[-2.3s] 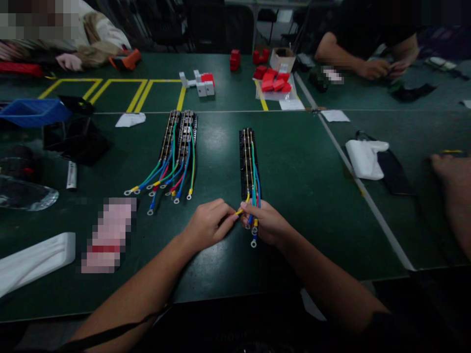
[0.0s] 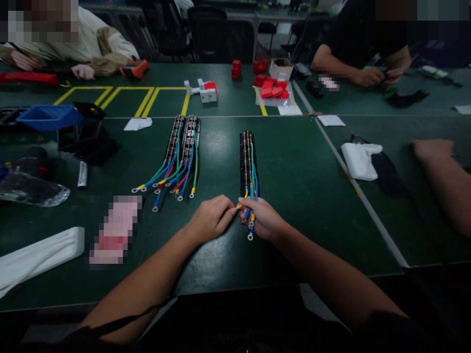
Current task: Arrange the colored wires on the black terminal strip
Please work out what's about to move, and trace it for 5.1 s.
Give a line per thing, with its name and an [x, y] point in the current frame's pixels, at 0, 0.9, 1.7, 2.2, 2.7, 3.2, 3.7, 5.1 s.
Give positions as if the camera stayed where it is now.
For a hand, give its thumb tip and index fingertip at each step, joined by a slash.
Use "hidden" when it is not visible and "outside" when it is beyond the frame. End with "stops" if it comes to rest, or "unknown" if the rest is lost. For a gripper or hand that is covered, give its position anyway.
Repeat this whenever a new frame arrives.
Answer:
left hand: [236, 211]/[233, 213] [236, 211]/[233, 213] [238, 214]/[235, 213] [239, 210]/[235, 211] [239, 210]/[234, 211] [240, 210]/[235, 211] [242, 214]/[237, 210] [238, 211]/[242, 210]

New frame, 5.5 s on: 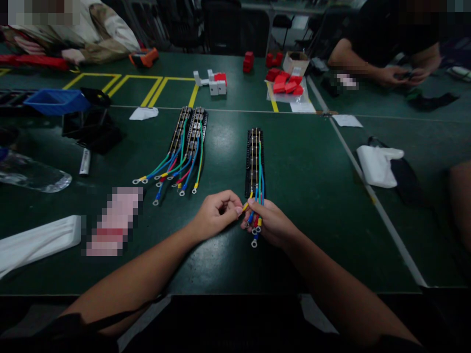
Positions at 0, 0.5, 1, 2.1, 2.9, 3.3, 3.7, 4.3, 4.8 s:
left hand: [242, 209]/[240, 210] [237, 204]/[237, 203] [232, 198]/[234, 196] [244, 222]/[245, 214] [243, 216]/[241, 217] stops

